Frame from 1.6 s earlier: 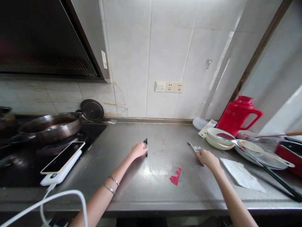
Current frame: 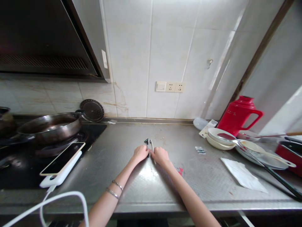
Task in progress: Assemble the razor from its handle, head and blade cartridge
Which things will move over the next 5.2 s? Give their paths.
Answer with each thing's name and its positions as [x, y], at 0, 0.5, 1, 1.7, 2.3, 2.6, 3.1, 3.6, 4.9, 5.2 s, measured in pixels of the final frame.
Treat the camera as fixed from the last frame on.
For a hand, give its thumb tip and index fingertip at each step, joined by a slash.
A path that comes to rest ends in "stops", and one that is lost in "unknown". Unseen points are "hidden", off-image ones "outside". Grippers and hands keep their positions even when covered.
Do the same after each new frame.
green blade cartridge pack: [201, 150] [196, 147] [200, 149] [163, 144] [157, 146] stops
left hand: [149, 149]/[147, 152] [148, 148]/[147, 153] [148, 149]/[146, 153] [148, 149]/[146, 153] [148, 149]/[146, 153] [148, 149]/[146, 153] [147, 149]/[146, 153] [135, 144]/[133, 140] [144, 145]/[142, 143] [150, 146]/[147, 144]
right hand: [152, 150]/[155, 153] [193, 149]/[194, 146] [201, 151]/[202, 148] [162, 147]/[164, 143] [155, 148]/[158, 145] [155, 148]/[159, 145] [161, 145]/[161, 142] [172, 146]/[171, 143] stops

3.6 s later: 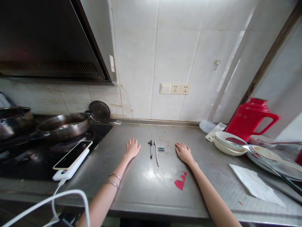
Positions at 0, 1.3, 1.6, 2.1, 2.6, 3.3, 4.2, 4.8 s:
razor handle: [151, 150] [151, 150] [152, 150] [147, 145] [140, 144] [140, 146] [140, 144] [146, 144]
black razor head: [150, 142] [150, 142] [151, 141] [147, 135] [143, 138] [144, 141] [143, 138] [148, 138]
left hand: [139, 145]/[137, 141] [147, 146]/[146, 144] [154, 147]/[151, 146] [148, 139]/[148, 143] [142, 137]/[143, 142] [143, 140]/[142, 145] [143, 137]/[142, 144] [147, 140]/[146, 149]
right hand: [177, 148]/[175, 145] [177, 148]/[175, 145] [177, 148]/[175, 145] [177, 148]/[175, 145] [177, 148]/[175, 145] [177, 148]/[175, 145] [177, 148]/[175, 145] [151, 137]/[149, 138]

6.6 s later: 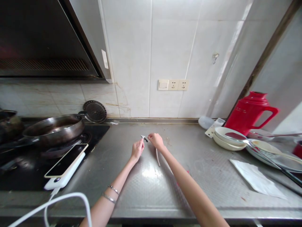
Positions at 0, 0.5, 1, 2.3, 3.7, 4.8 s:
razor handle: [142, 143] [143, 142] [148, 147] [150, 148] stops
white toothbrush: [157, 154] [157, 153] [160, 144] [164, 143] stops
left hand: [143, 139]/[143, 147] [143, 140]/[145, 145] [150, 144]/[150, 145] [155, 148]/[153, 149] stops
right hand: [149, 137]/[148, 137] [153, 153]/[158, 155] [159, 149]/[160, 156] [168, 144]/[165, 145] [168, 142]/[166, 142] [169, 143]/[166, 142]

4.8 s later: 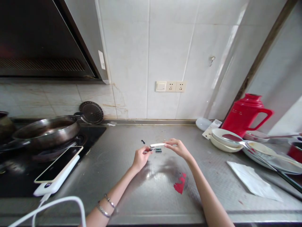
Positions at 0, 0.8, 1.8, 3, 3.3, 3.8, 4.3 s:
white toothbrush: [161, 144] [170, 138] [159, 153] [157, 157] [155, 158] [149, 160] [154, 158]
left hand: [152, 152]/[151, 152] [150, 148]/[146, 150] [148, 149]/[151, 149] [151, 151]/[153, 150] [151, 150]/[152, 148] [150, 149]/[151, 149] [150, 149]/[150, 146]
right hand: [166, 145]/[163, 144] [171, 142]/[169, 138] [158, 163]/[159, 153] [157, 165]/[158, 157] [154, 166]/[155, 158] [149, 169]/[150, 160] [154, 167]/[154, 159]

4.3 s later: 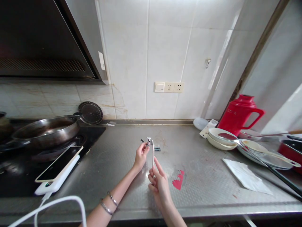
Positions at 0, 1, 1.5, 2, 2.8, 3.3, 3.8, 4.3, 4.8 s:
razor handle: [147, 144] [148, 144] [149, 144] [147, 144] [148, 145] [149, 146] [148, 151] [149, 146] [152, 145]
white toothbrush: [153, 156] [156, 153] [156, 154] [152, 157] [164, 143] [164, 143] [163, 143] [167, 142] [167, 141]
left hand: [149, 147]/[150, 145] [150, 147]/[152, 146] [149, 147]/[152, 146] [147, 146]/[151, 148] [149, 147]/[151, 147] [150, 147]/[153, 149] [150, 147]/[152, 151] [149, 146]/[152, 148] [152, 146]/[155, 145]
right hand: [153, 164]/[154, 157] [155, 161]/[157, 153] [155, 164]/[156, 154] [153, 168]/[154, 159] [167, 140]/[170, 150] [166, 140]/[170, 149] [166, 140]/[169, 150] [170, 139]/[173, 148] [171, 136]/[176, 145]

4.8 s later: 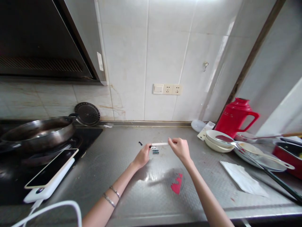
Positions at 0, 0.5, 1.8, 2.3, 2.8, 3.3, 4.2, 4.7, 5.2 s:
razor handle: [151, 148] [149, 147] [150, 148] [145, 145] [146, 144] [147, 146] [146, 145] stops
white toothbrush: [166, 144] [169, 143] [170, 147] [173, 145] [165, 137] [153, 155] [151, 155] [152, 158] [151, 159]
left hand: [150, 149]/[153, 147] [149, 149]/[152, 146] [148, 149]/[152, 147] [146, 147]/[149, 145] [147, 146]/[149, 147] [148, 147]/[151, 148] [147, 147]/[149, 147] stops
right hand: [169, 139]/[175, 148] [172, 138]/[176, 148] [173, 140]/[177, 150] [175, 140]/[180, 150] [166, 141]/[164, 146] [155, 159]/[152, 163] [152, 160]/[149, 165] [154, 162]/[150, 166] [153, 163]/[149, 167]

